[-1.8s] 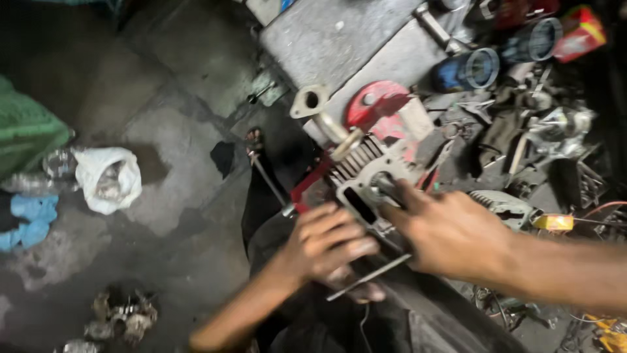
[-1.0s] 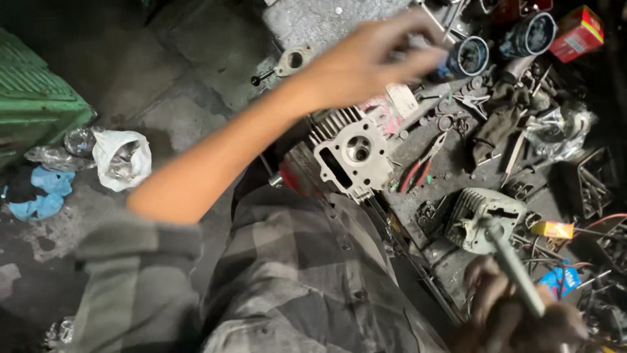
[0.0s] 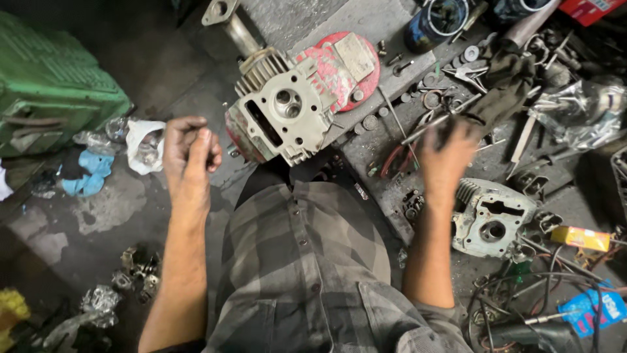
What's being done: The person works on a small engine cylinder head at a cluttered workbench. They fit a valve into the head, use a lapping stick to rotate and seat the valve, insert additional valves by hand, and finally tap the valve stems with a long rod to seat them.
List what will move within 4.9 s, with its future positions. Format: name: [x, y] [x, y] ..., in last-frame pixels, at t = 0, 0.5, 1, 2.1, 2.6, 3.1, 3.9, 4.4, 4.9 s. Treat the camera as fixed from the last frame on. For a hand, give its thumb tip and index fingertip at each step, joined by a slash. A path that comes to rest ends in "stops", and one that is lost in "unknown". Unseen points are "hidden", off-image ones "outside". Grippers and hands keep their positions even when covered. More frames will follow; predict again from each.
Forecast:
dark olive rag: [500, 90] [498, 93] hidden [283, 122] [263, 148] [419, 176] stops
small steel engine valve: hidden hidden hidden hidden hidden hidden [395, 141] [299, 106] [292, 121]
left hand: [206, 132]/[202, 124] [231, 135]/[226, 127] [194, 108]/[192, 101] [196, 55]/[197, 54] [204, 20]/[203, 15] [189, 70]/[189, 65] [245, 102]/[241, 73] [259, 95]/[260, 73] [261, 96]/[276, 76]
right hand: [427, 128]/[454, 116] [470, 132]/[481, 130] unknown

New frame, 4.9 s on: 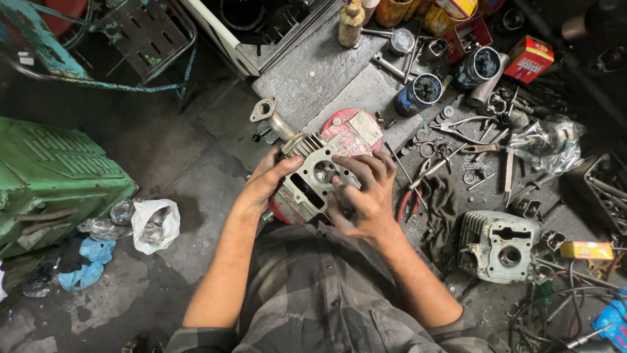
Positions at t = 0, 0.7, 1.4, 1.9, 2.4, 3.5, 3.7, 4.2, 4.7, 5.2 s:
small steel engine valve: [330, 176] [323, 173] [324, 171] [326, 172] hidden [416, 176] [421, 178] [419, 186] [419, 125] hidden
left hand: [298, 159]/[302, 140] [298, 161]/[308, 141] [296, 158]/[306, 146] [298, 159]/[304, 160] [298, 163]/[311, 151] [296, 158]/[308, 140] [293, 157]/[305, 137] [288, 158]/[300, 140] [284, 160]/[294, 148] [285, 164]/[293, 156]
right hand: [333, 196]/[336, 185] [311, 201]/[324, 176] [317, 199]/[323, 174] [323, 196]/[326, 174] [321, 184]/[323, 163] [425, 173]/[437, 152] [431, 175]/[443, 159] [397, 187]/[403, 181] [416, 123]/[418, 118] [437, 149]/[456, 138]

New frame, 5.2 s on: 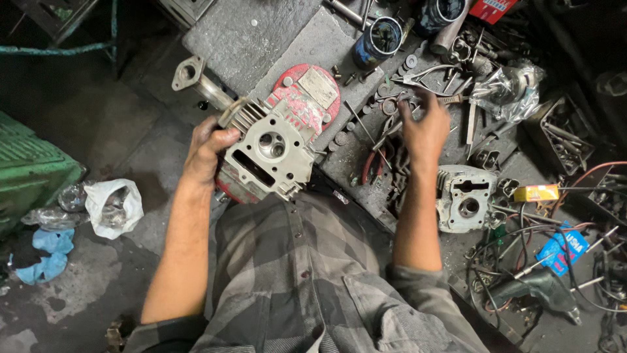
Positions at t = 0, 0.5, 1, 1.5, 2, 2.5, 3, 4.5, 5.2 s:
T-handle metal valve seat tool: [390, 132] [390, 132] [396, 129] [532, 178] [311, 178] [257, 147] [261, 141] [196, 138] [260, 153]
dark olive rag: [400, 176] [443, 169] [463, 144] stops
left hand: [230, 135]/[241, 123] [233, 138]/[246, 126] [236, 137]/[260, 122] [239, 136]/[258, 113] [241, 137]/[259, 116] [252, 143]/[267, 129] [264, 153]/[272, 129] [264, 141]/[253, 107] [310, 221]/[296, 222]
right hand: [399, 104]/[418, 90] [473, 153]/[483, 144] [373, 153]/[383, 136] [533, 201]/[553, 176] [344, 204]/[328, 179] [335, 205]/[306, 182] [314, 202]/[307, 184] [313, 183]/[300, 160] [351, 188]/[318, 161]

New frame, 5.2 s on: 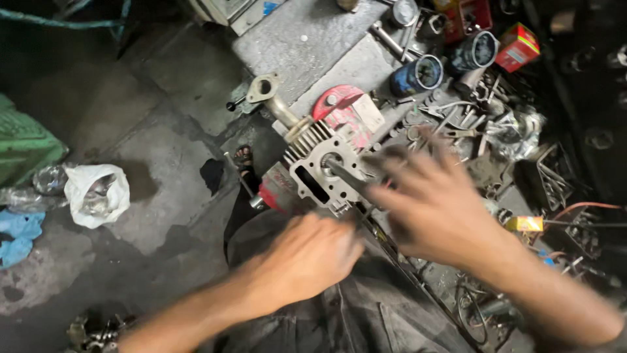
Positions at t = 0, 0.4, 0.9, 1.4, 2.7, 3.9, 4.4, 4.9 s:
T-handle metal valve seat tool: [355, 181] [335, 166] [354, 183] [347, 177] [432, 187] [402, 160] stops
dark olive rag: [487, 172] [487, 172] [487, 172] [487, 172] [487, 172] [484, 185] [413, 213] [392, 173]
left hand: [359, 239]/[341, 238] [320, 279]/[321, 226] [477, 127]/[458, 122] [342, 257]/[325, 256] [239, 114]/[238, 108] [219, 150]/[210, 143] [233, 119]/[227, 112] [197, 111]/[195, 105]
right hand: [402, 213]/[377, 186] [382, 232]/[362, 202] [391, 197]/[377, 173] [383, 216]/[355, 185] [424, 218]/[422, 212] [533, 188]/[533, 186] [415, 218]/[409, 192] [379, 201]/[364, 164]

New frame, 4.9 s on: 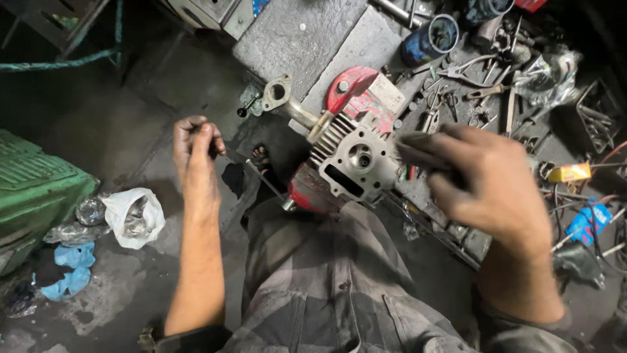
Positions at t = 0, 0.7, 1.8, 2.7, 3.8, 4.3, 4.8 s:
dark olive rag: [426, 157] [387, 187] hidden [454, 125] stops
small steel engine valve: hidden hidden [442, 95] [353, 136] [353, 152] stops
left hand: [209, 126]/[206, 121] [222, 111]/[219, 104] [217, 157]/[207, 146] [309, 139]/[291, 113] [314, 147]/[315, 112] [315, 145]/[316, 115] [312, 142]/[315, 124]
right hand: [414, 186]/[392, 150] [376, 181]/[361, 155] [445, 77]/[448, 82] [357, 136]/[374, 143] [354, 180]/[355, 162] [343, 175]/[345, 154] [348, 172]/[349, 154]

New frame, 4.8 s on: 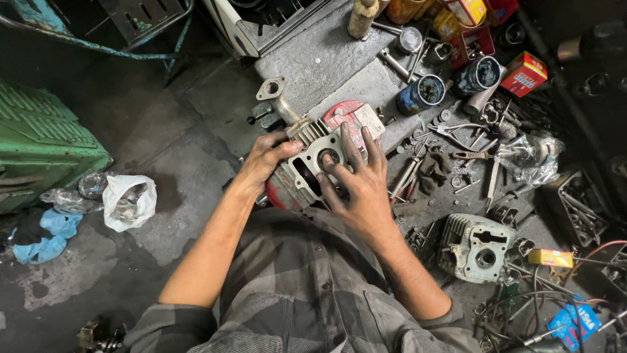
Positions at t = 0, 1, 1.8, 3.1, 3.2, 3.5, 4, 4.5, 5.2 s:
left hand: [295, 146]/[307, 138] [295, 149]/[307, 129] [295, 148]/[307, 132] [295, 149]/[309, 130] [295, 149]/[308, 130] [294, 150]/[311, 130] [295, 147]/[302, 136] [248, 239]/[245, 235] [311, 221]/[308, 217]
right hand: [321, 181]/[325, 165] [320, 182]/[327, 168] [324, 184]/[328, 168] [329, 185]/[333, 171] [325, 182]/[330, 168] [326, 179]/[334, 167] [564, 175]/[576, 166] [373, 265]/[363, 250] [346, 240]/[332, 224]

